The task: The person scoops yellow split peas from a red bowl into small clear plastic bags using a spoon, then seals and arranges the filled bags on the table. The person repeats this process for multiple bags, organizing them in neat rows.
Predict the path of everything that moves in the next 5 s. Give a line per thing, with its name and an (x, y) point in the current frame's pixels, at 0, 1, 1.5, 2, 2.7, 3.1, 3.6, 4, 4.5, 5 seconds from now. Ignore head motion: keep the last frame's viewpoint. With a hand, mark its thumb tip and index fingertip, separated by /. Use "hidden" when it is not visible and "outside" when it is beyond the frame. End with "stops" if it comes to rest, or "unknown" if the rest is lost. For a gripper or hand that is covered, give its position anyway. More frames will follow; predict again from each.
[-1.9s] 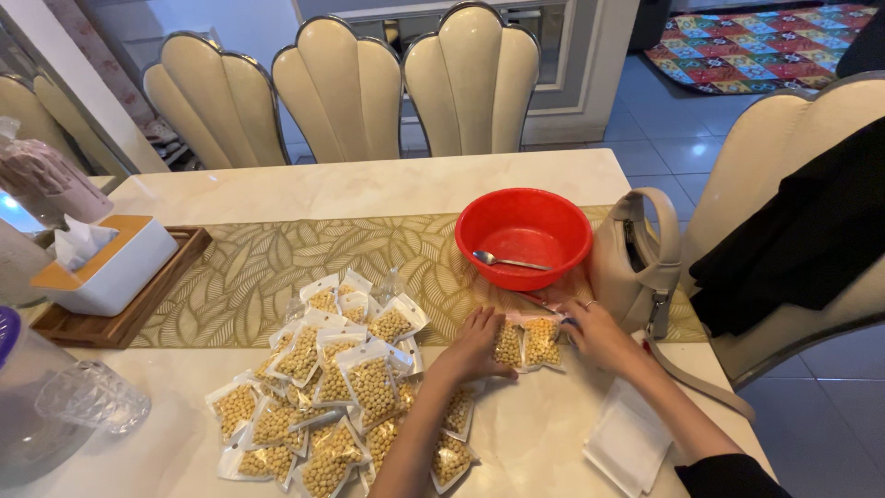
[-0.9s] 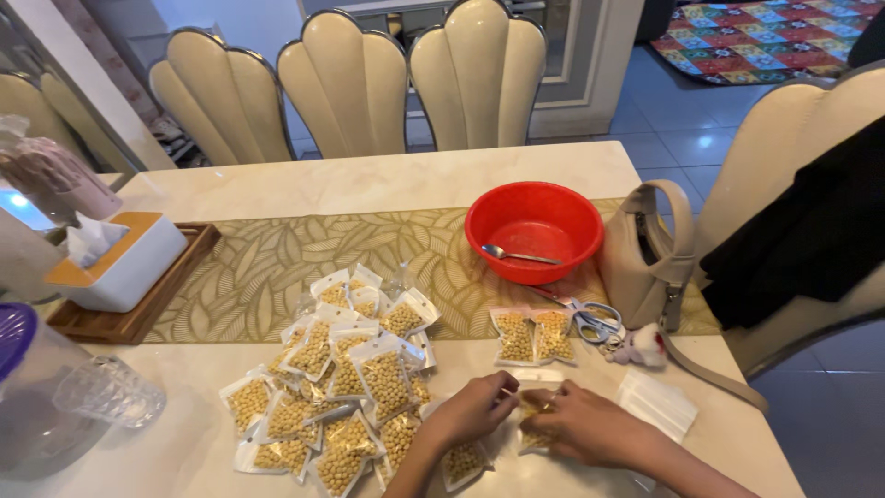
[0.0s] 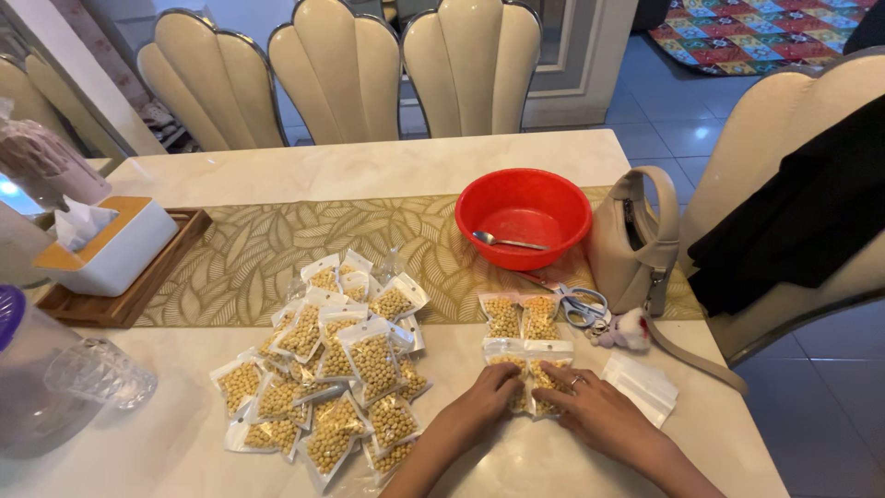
small clear bag of yellow peas: (407, 378) (442, 305) (461, 315) stops
clear bag of yellow peas: (372, 360) (372, 360) (372, 360) (372, 360) (369, 327) (456, 380) (452, 390) stops
clear bag of yellow peas: hidden hidden hidden (375, 413) (375, 413) (375, 413) (374, 396) (379, 417) (516, 323) (540, 328)
left hand: (505, 414)/(519, 382) (444, 314)/(433, 289) (452, 314)/(444, 293) (457, 320)/(449, 304) (375, 335)/(354, 318) (454, 387)/(442, 363) (419, 399)/(412, 387) (375, 434)/(365, 423) (505, 349)/(503, 330) (520, 344)/(519, 329)
right hand: (560, 426)/(532, 394) (463, 333)/(451, 304) (519, 358)/(495, 315) (509, 350)/(496, 315) (383, 366)/(376, 326) (468, 399)/(466, 361) (455, 399)/(452, 369) (394, 438)/(401, 399) (531, 343)/(537, 316) (550, 343)/(559, 315)

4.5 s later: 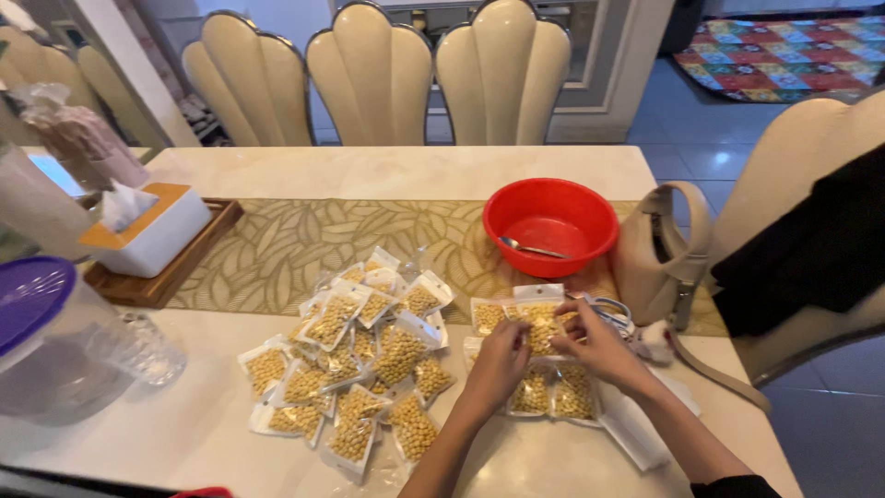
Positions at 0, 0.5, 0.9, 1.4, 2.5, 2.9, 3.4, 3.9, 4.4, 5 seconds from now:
clear bag of yellow peas: (539, 321) (561, 328) stops
clear bag of yellow peas: (412, 426) (412, 426) (412, 426) (412, 422) (522, 315) stops
clear bag of yellow peas: (398, 350) (398, 350) (398, 350) (398, 350) (398, 350) (405, 361) (399, 337) (484, 307) stops
clear bag of yellow peas: hidden hidden hidden hidden hidden hidden hidden (404, 340) (404, 340) (371, 318)
left hand: (528, 346)/(526, 328) (542, 343)/(541, 328) (412, 399)/(395, 401) (423, 436)/(396, 420) (499, 331)/(493, 315) (424, 388)/(378, 363) (414, 362)/(393, 365) (483, 318)/(471, 313) (472, 323)/(462, 310) (372, 327)/(365, 317)
right hand: (552, 342)/(558, 317) (570, 344)/(579, 317) (476, 396)/(480, 376) (431, 453)/(428, 420) (555, 359)/(552, 319) (496, 371)/(496, 342) (467, 375)/(467, 355) (544, 328)/(548, 314) (521, 320)/(519, 307) (386, 320)/(377, 310)

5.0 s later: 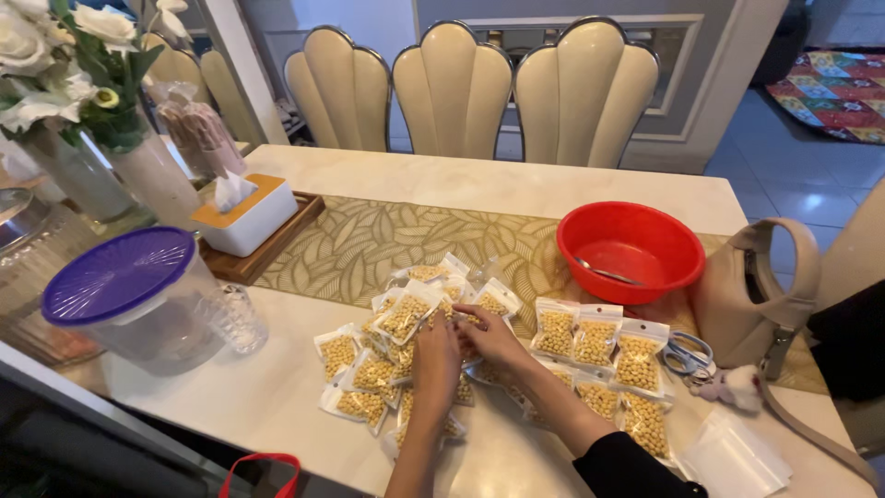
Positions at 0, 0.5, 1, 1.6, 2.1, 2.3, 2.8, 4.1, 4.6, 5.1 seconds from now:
clear bag of yellow peas: (445, 318) (452, 323) (500, 344) outside outside outside (673, 487) stops
clear bag of yellow peas: (419, 433) (419, 433) (419, 433) (419, 433) (423, 423) (424, 424) (610, 463) (615, 484) stops
clear bag of yellow peas: hidden hidden hidden hidden hidden hidden (430, 427) (445, 414) (578, 466) (572, 479)
left hand: (451, 326)/(443, 316) (446, 332)/(452, 332) (470, 387)/(472, 369) outside (445, 451)/(412, 421) (444, 456)/(407, 422) (626, 493)/(587, 438) (467, 443)/(436, 398) (606, 494)/(574, 438) (549, 453)/(513, 420)
right hand: (461, 322)/(452, 311) (447, 319)/(446, 319) (510, 384)/(513, 370) outside outside outside/(654, 497) outside/(646, 496) outside/(626, 492) outside/(626, 491) outside/(611, 489)

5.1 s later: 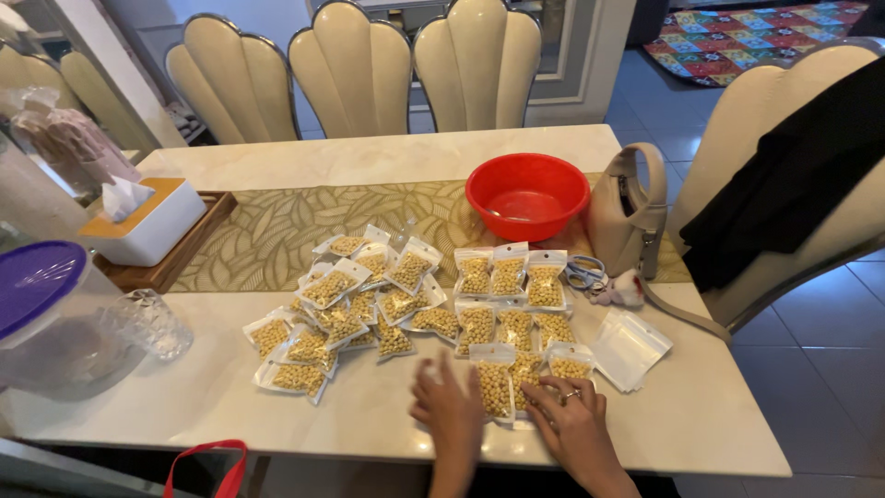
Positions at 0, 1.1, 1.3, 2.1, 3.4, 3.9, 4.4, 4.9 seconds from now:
clear bag of yellow peas: (400, 302) (400, 302) (400, 302) hidden (410, 269) (403, 251) (467, 309) (468, 318)
left hand: (473, 371)/(439, 351) (467, 393)/(429, 364) (474, 393)/(436, 366) (426, 313)/(430, 303) (434, 303)/(424, 269) (414, 262)/(383, 254) (465, 315)/(448, 318) (440, 277)/(428, 277)

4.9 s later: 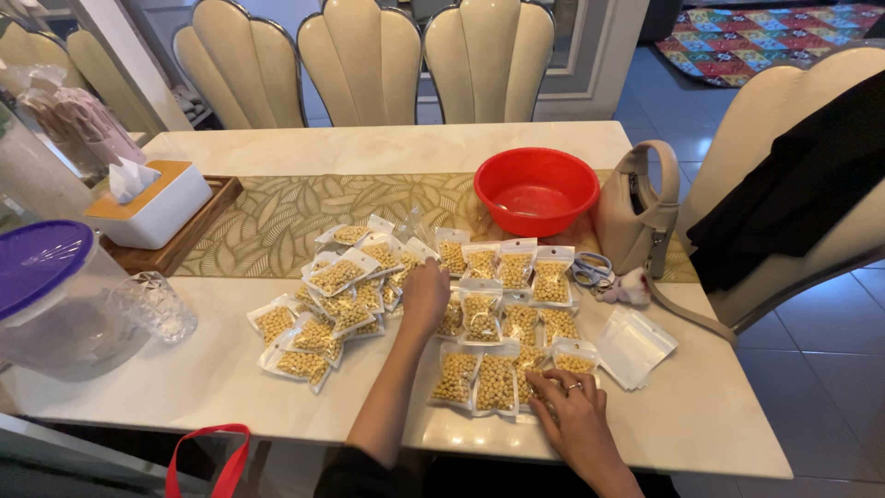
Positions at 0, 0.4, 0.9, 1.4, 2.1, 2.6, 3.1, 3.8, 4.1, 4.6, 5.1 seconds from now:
clear bag of yellow peas: (411, 259) (408, 257) (415, 252) (430, 236) (525, 311) (518, 316) stops
clear bag of yellow peas: (339, 274) (339, 274) (339, 274) (339, 274) (339, 274) (346, 266) (432, 260) (568, 327) (570, 326) (570, 336) (570, 336)
clear bag of yellow peas: hidden hidden (338, 308) (338, 308) (338, 308) (338, 308) (338, 308) (338, 308) (338, 308) (320, 304) (432, 310)
left hand: (447, 270)/(436, 270) (438, 263)/(429, 252) (420, 266)/(413, 253) (450, 243)/(415, 220) (519, 320)/(514, 313) (370, 270)/(352, 262) (456, 271)/(423, 247) (553, 348)/(556, 334) (497, 324)/(494, 316) (361, 325)/(340, 286) (443, 337)/(441, 294)
right hand: (533, 406)/(532, 376) (533, 403)/(530, 371) (533, 404)/(529, 371) (535, 394)/(532, 366) (532, 339)/(532, 317) (524, 343)/(526, 321) (534, 337)/(534, 316) (577, 341)/(588, 323) (568, 337)/(578, 316) (511, 348)/(516, 325) (519, 346)/(524, 326)

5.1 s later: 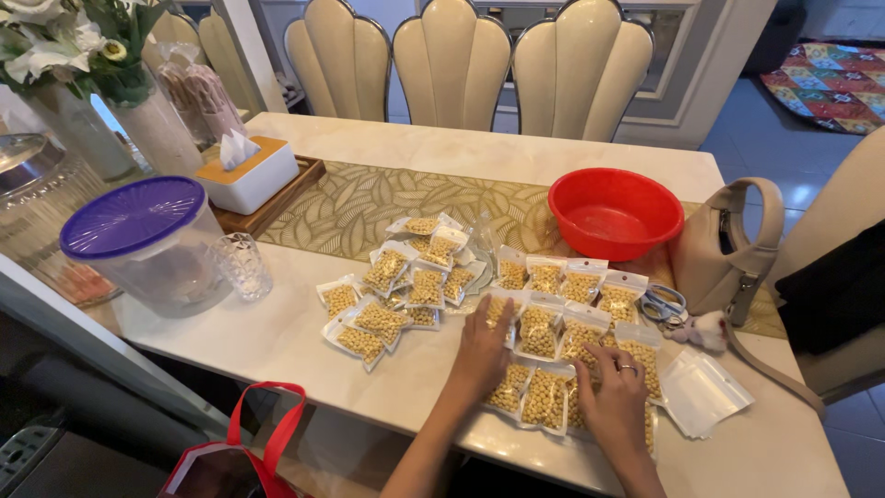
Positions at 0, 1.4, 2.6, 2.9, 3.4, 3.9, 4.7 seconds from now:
clear bag of yellow peas: hidden (449, 291) (504, 385) (505, 376) stops
clear bag of yellow peas: (382, 320) (382, 320) (382, 320) (375, 317) (410, 293) (510, 267) (514, 273)
left hand: (500, 342)/(504, 299) (467, 319)/(430, 287) (420, 345)/(399, 314) (402, 336)/(393, 309) (421, 314)/(412, 290) (518, 291)/(519, 277) (397, 326)/(368, 318)
right hand: (578, 366)/(587, 346) (553, 367)/(557, 349) (513, 407)/(513, 376) (491, 415)/(487, 372) (494, 413)/(494, 366) (502, 411)/(504, 370) (504, 397)/(513, 361)

